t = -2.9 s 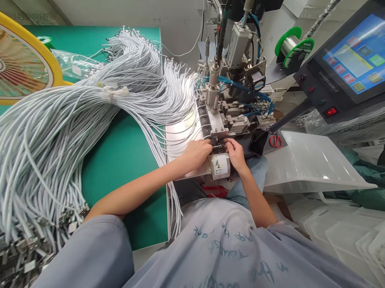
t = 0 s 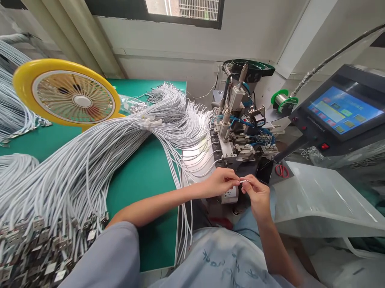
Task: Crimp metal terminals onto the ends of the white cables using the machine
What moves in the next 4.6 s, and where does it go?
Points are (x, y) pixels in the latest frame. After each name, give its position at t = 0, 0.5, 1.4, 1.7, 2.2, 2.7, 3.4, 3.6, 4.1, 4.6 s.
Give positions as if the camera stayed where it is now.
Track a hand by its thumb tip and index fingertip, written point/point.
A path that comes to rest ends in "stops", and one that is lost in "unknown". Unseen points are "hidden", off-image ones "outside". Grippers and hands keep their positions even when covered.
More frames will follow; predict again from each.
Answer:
white cable: (240, 182) (240, 180) (239, 177) (242, 175) (242, 176) (243, 176) (240, 176) (243, 177) (243, 175) (240, 173)
left hand: (241, 182)/(241, 187) (238, 181)/(242, 187) (237, 179)/(239, 186) (240, 177)/(241, 182) (241, 178)/(242, 182) (242, 179)/(238, 183) (237, 175)/(232, 182) (243, 183)/(239, 185) (244, 180)/(239, 182) (242, 178)/(239, 179)
right hand: (242, 182)/(238, 181) (242, 180)/(237, 179) (240, 177)/(237, 177) (242, 174)/(239, 173) (243, 177)/(239, 177) (242, 179)/(238, 178) (242, 178)/(242, 186) (244, 176)/(240, 179) (244, 175)/(243, 172) (244, 171)/(243, 174)

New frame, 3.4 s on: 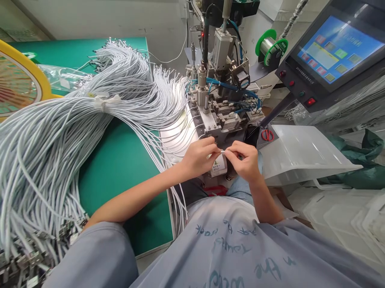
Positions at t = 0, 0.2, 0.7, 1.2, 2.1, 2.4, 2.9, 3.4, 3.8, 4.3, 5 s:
white cable: (221, 151) (225, 152) (224, 149) (221, 147) (211, 140) (212, 141) (212, 141) (210, 142) (208, 142) (201, 142) (196, 139)
left hand: (220, 150)/(215, 158) (227, 157)/(223, 159) (227, 153)/(223, 156) (225, 152)/(222, 153) (208, 147)/(214, 146) (209, 146)/(212, 147) (208, 147)/(211, 148) (205, 149)/(208, 150) (200, 150)/(201, 153) (198, 146)/(201, 147) (231, 167)/(232, 159)
right hand: (226, 152)/(226, 160) (227, 149)/(223, 154) (227, 148)/(226, 145) (227, 143)/(227, 147) (217, 143)/(217, 144) (216, 143)/(217, 145) (215, 140)/(216, 142) (214, 139)/(219, 146) (219, 142)/(214, 142) (216, 158)/(210, 163) (215, 169)/(215, 170)

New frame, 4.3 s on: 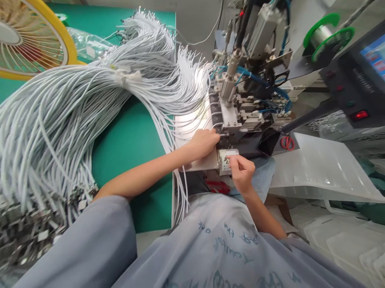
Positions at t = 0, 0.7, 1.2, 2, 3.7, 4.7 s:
white cable: hidden (232, 168) (243, 152) (242, 152) (237, 147) (237, 138)
left hand: (212, 140)/(214, 141) (245, 170)/(247, 162) (240, 151)/(242, 157) (232, 152)/(237, 159) (239, 149)/(237, 155) unknown
right hand: (229, 156)/(222, 160) (226, 168)/(226, 169) (243, 152)/(240, 151) (243, 152)/(242, 156) (244, 144)/(241, 147) (234, 136)/(235, 138)

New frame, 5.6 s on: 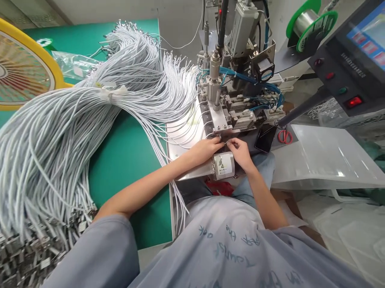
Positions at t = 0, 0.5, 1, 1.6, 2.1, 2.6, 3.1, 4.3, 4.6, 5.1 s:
white cable: (223, 143) (222, 143) (223, 142) (216, 144) (212, 138) (205, 137) stops
white cable: hidden hidden hidden hidden (178, 192) (198, 186) (228, 177) (235, 164) (237, 166) (233, 164)
white cable: hidden hidden hidden hidden hidden (201, 216) hidden (204, 199) stops
left hand: (214, 146)/(221, 146) (215, 147)/(220, 146) (215, 148)/(221, 146) (206, 147)/(206, 152) (203, 142)/(206, 143) (228, 161)/(226, 163) (238, 189)/(235, 184) (243, 171)/(238, 174) (236, 167)/(239, 173) (222, 163)/(228, 167)
right hand: (227, 142)/(226, 145) (226, 143)/(226, 145) (226, 140)/(226, 142) (232, 139)/(233, 145) (176, 197)/(177, 195) (193, 182)/(192, 188) (227, 187)/(224, 190) (239, 163)/(236, 168) (240, 166)/(237, 167) (238, 164)/(237, 172)

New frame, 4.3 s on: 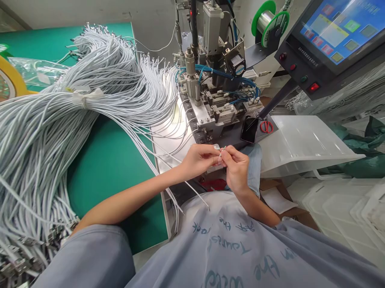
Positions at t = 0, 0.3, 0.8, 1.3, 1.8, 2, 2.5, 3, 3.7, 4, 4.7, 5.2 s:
white cable: (219, 154) (222, 155) (219, 155) (219, 154) (218, 150) (218, 149) (217, 150) (209, 138) (208, 139) (209, 139) (207, 139) (198, 141)
left hand: (227, 158)/(223, 162) (221, 156)/(224, 162) (208, 155)/(215, 158) (219, 155)/(217, 163) (217, 153)/(216, 159) (218, 152)/(217, 157) (217, 152)/(214, 160) (203, 142)/(209, 143) (202, 144)/(209, 141) (203, 144)/(208, 142) (201, 144)/(206, 143) (192, 145)/(194, 148)
right hand: (223, 151)/(220, 157) (224, 154)/(221, 156) (222, 154)/(223, 161) (222, 149)/(219, 150) (223, 147)/(222, 148) (223, 145)/(221, 147) (221, 144)/(221, 148) (212, 137)/(212, 139) (212, 138)/(213, 139) (213, 135)/(210, 138) (210, 136)/(213, 141) (220, 135)/(221, 142)

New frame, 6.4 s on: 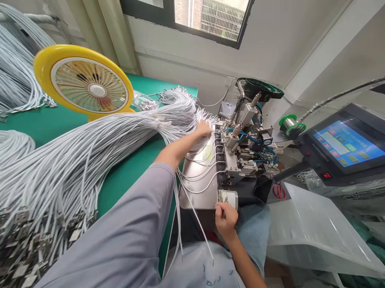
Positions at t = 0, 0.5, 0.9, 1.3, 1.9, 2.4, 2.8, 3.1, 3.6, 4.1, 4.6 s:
white cable: (203, 234) (199, 227) (219, 211) (254, 199) (247, 197) (245, 196) (245, 193) stops
bunch of white cables: (202, 126) (200, 125) (203, 126) (209, 133) stops
left hand: (210, 129)/(207, 122) (211, 136)/(211, 131) (210, 136)/(212, 134) (252, 202)/(256, 200) (246, 198)/(248, 203) (245, 198)/(245, 204) (243, 194)/(243, 198) (240, 192)/(240, 198) (241, 193)/(243, 199) stops
right hand: (219, 206)/(214, 207) (194, 216)/(191, 224) (222, 216)/(219, 223) (255, 199)/(255, 199) (251, 198)/(247, 198) (249, 195)/(244, 198) (249, 194)/(244, 199) (248, 196)/(245, 200) (248, 193)/(244, 198) (249, 192)/(242, 197) (249, 190)/(247, 199)

